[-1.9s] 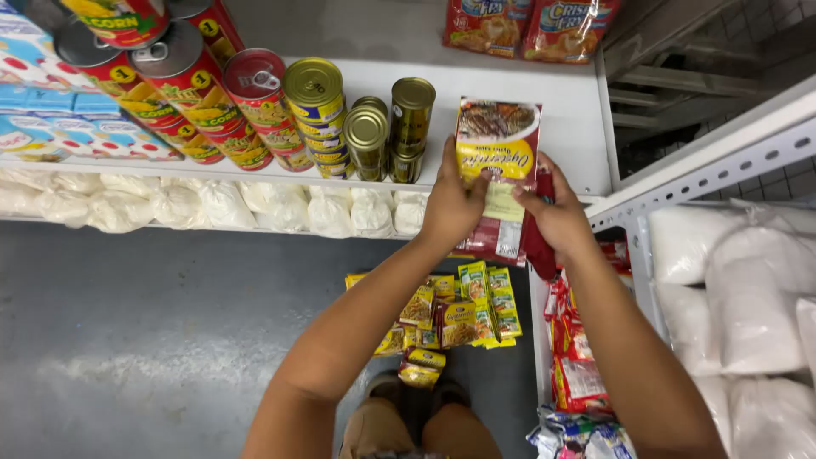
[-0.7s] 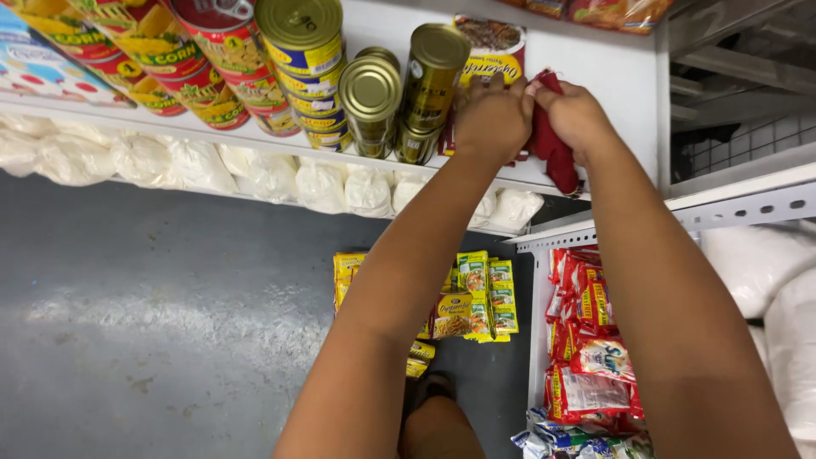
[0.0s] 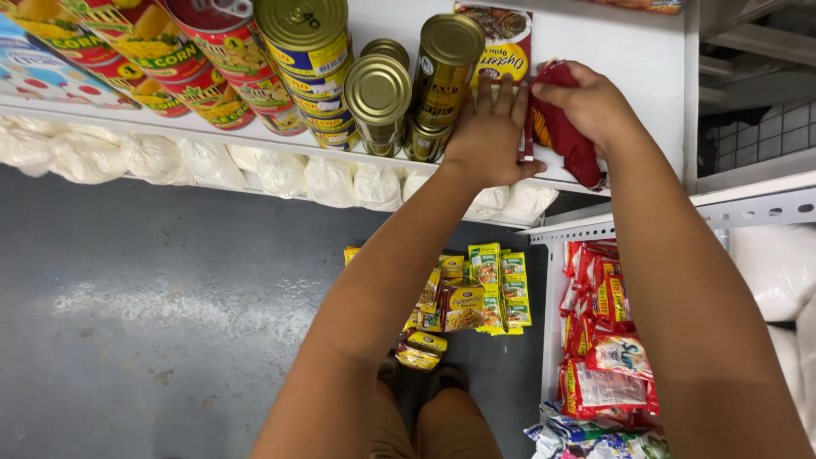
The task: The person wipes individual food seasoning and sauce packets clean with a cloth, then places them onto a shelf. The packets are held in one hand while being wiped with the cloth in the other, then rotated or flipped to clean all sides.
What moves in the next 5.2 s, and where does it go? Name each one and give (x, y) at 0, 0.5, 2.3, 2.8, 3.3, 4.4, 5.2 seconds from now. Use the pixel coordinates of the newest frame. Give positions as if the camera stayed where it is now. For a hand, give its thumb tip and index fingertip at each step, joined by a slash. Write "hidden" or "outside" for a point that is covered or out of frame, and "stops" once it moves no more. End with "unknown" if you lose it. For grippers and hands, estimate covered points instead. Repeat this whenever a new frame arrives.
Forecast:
dark red patterned cloth: (564, 128) (565, 141) (525, 133) (519, 142) (589, 190) (604, 205) (560, 164)
oyster sauce packet strip with meat and vegetable pictures: (497, 74) (493, 82) (529, 78) (492, 86) (536, 142) (547, 126) (528, 112)
left hand: (541, 171)/(520, 83) (540, 176)/(521, 92) (531, 111)/(545, 70) unknown
right hand: (537, 86)/(539, 74) (541, 137)/(555, 107) (505, 118)/(541, 69) (513, 111)/(524, 97) (590, 143)/(568, 145) (612, 175)/(611, 151) (541, 131)/(575, 94)

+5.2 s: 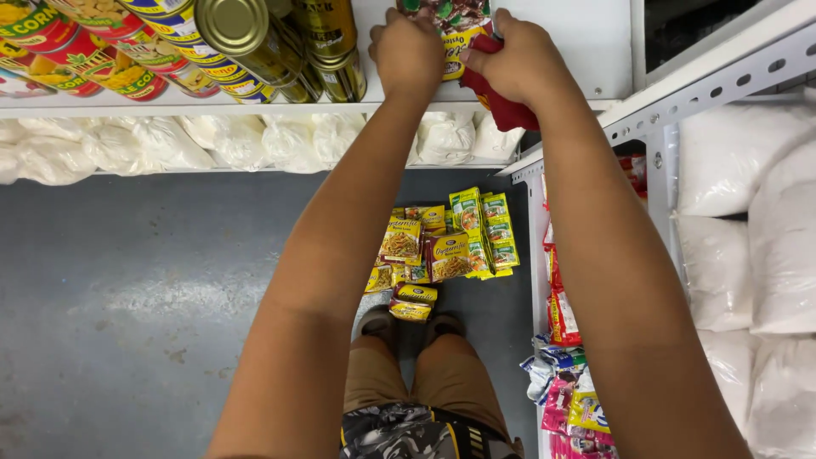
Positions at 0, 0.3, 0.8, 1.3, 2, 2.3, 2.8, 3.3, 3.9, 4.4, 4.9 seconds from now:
dark red patterned cloth: (497, 92) (510, 83) (598, 65) (529, 60) outside outside (493, 27) outside outside (528, 104) (433, 301)
oyster sauce packet strip with meat and vegetable pictures: (456, 36) (456, 33) (476, 26) (479, 3) outside outside outside outside outside outside hidden
left hand: (423, 12)/(403, 16) (426, 17)/(398, 22) (420, 34)/(447, 33) outside/(441, 12) outside outside outside (431, 8)/outside outside (461, 120)/(474, 98) (408, 313)/(407, 298)
right hand: (466, 56)/(503, 4) (481, 38)/(492, 46) outside/(550, 12) (511, 5)/outside outside outside (459, 13)/outside outside outside (537, 119)/(539, 54) (444, 319)/(466, 291)

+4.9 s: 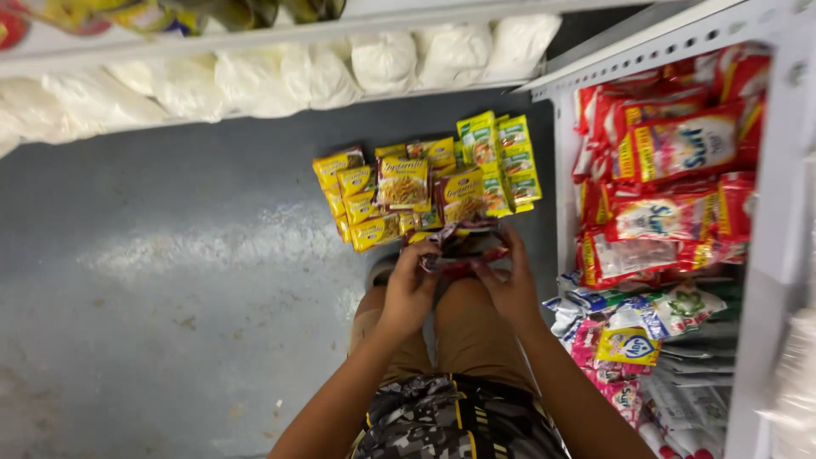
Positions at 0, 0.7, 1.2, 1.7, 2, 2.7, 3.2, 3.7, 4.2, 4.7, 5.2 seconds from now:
dark red patterned cloth: (463, 249) (443, 286) (446, 281) (450, 264) (436, 204) (433, 235) (454, 281) (461, 258) (427, 247) (419, 265) (414, 299)
oyster sauce packet strip with noodle picture: (403, 184) (403, 184) (403, 184) (403, 184) (426, 128) (400, 196) (414, 224) (420, 231) (429, 231) (409, 220) (376, 297)
left hand: (437, 267)/(435, 251) (417, 279)/(412, 268) (432, 266)/(421, 247) (407, 159)/(379, 141) (403, 162)/(368, 144) (391, 244)/(396, 231) (374, 234)/(417, 239) (398, 258)/(425, 230) (407, 247)/(430, 245) (380, 237)/(428, 217) (388, 283)/(430, 249)
right hand: (476, 266)/(497, 231) (446, 285)/(448, 269) (458, 282)/(437, 260) (460, 266)/(435, 246) (441, 195)/(441, 188) (422, 247)/(438, 208) (444, 269)/(447, 266) (449, 261)/(463, 233) (409, 283)/(419, 242) (407, 297)/(408, 269) (414, 329)/(400, 305)

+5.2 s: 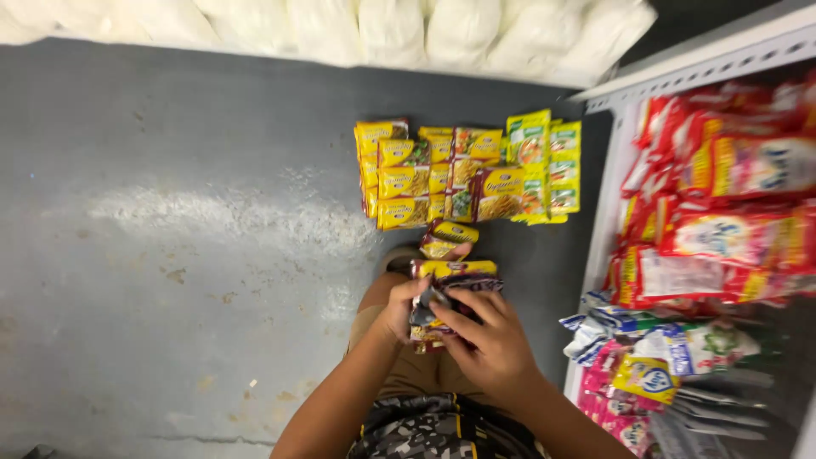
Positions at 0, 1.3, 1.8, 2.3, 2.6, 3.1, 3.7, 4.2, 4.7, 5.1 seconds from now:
dark red patterned cloth: (449, 302) (424, 205) (477, 137) (631, 70) outside outside outside outside outside outside
oyster sauce packet strip with noodle picture: (453, 293) (432, 222) (449, 216) (552, 119) outside outside outside outside outside outside
left hand: (422, 280)/(469, 250) (433, 179)/(470, 172) (447, 111)/(496, 12) (567, 37)/outside outside outside outside outside outside outside
right hand: (444, 336)/(433, 306) (421, 238)/(414, 184) (466, 183)/(493, 94) (640, 92)/(623, 29) outside outside outside outside outside outside

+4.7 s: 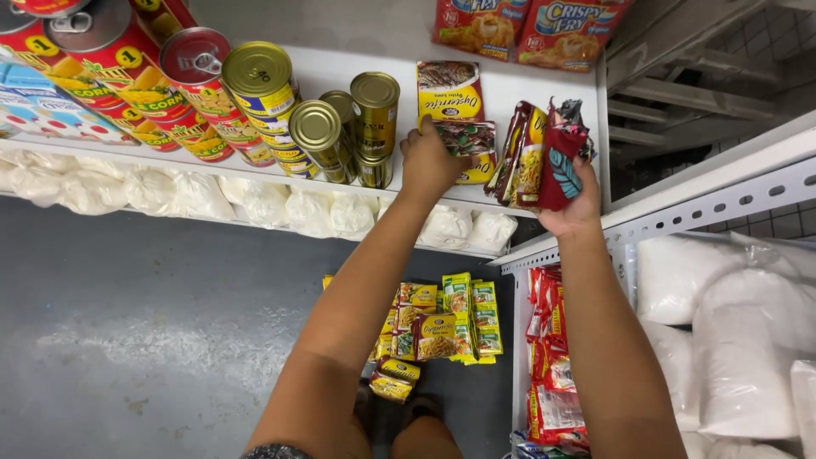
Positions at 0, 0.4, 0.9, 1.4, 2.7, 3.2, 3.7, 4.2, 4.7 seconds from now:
dark red patterned cloth: (562, 158) (573, 153) (597, 156) (590, 161) (586, 163) (541, 152) (539, 140) (542, 147) (522, 149)
oyster sauce packet strip with meat and vegetable pictures: (456, 121) (461, 117) (460, 141) (454, 122) (500, 132) (459, 143) (482, 157) (478, 172) (422, 158)
oyster sauce packet strip with noodle picture: (520, 156) (529, 150) (558, 151) (547, 156) (540, 162) (510, 172) (503, 150) (506, 160) (485, 161)
left hand: (478, 164)/(428, 120) (469, 160)/(428, 98) (435, 234)/(465, 213) (442, 196)/(458, 178) (481, 210)/(491, 152) (459, 191)/(479, 169) (459, 139)/(450, 109) (467, 155)/(463, 130) (457, 178)/(441, 127)
right hand: (579, 158)/(553, 142) (588, 157)/(557, 137) (618, 167)/(566, 141) (610, 168)/(559, 140) (607, 164)/(568, 142) (546, 141)/(541, 138) (549, 128)/(519, 122) (545, 123)/(519, 123) (526, 138)/(500, 122)

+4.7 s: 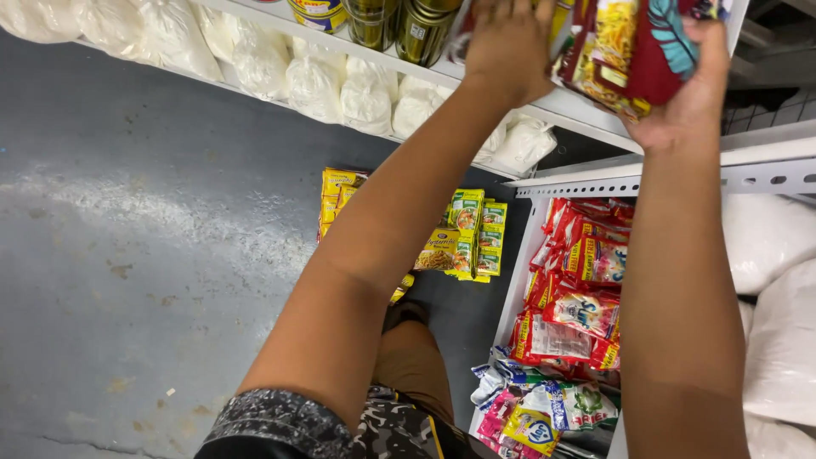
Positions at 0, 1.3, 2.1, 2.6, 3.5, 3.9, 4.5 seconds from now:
dark red patterned cloth: (669, 45) (592, 191) (489, 439) (487, 369) outside outside outside
oyster sauce packet strip with meat and vegetable pictures: (510, 32) (602, 66) stops
oyster sauce packet strip with noodle picture: (604, 54) (518, 196) (449, 320) (498, 336) (541, 413) (509, 433) (450, 376)
left hand: (544, 73)/outside (458, 183)/(520, 165) (403, 274)/(486, 278) (481, 457)/(544, 362) (444, 427)/(523, 359) outside/(532, 358) (423, 334)/(526, 362)
right hand: (691, 27)/outside (619, 199)/(600, 163) (460, 425)/(501, 386) (520, 327)/(507, 283) (683, 439)/(623, 373) (633, 425)/(597, 374) outside

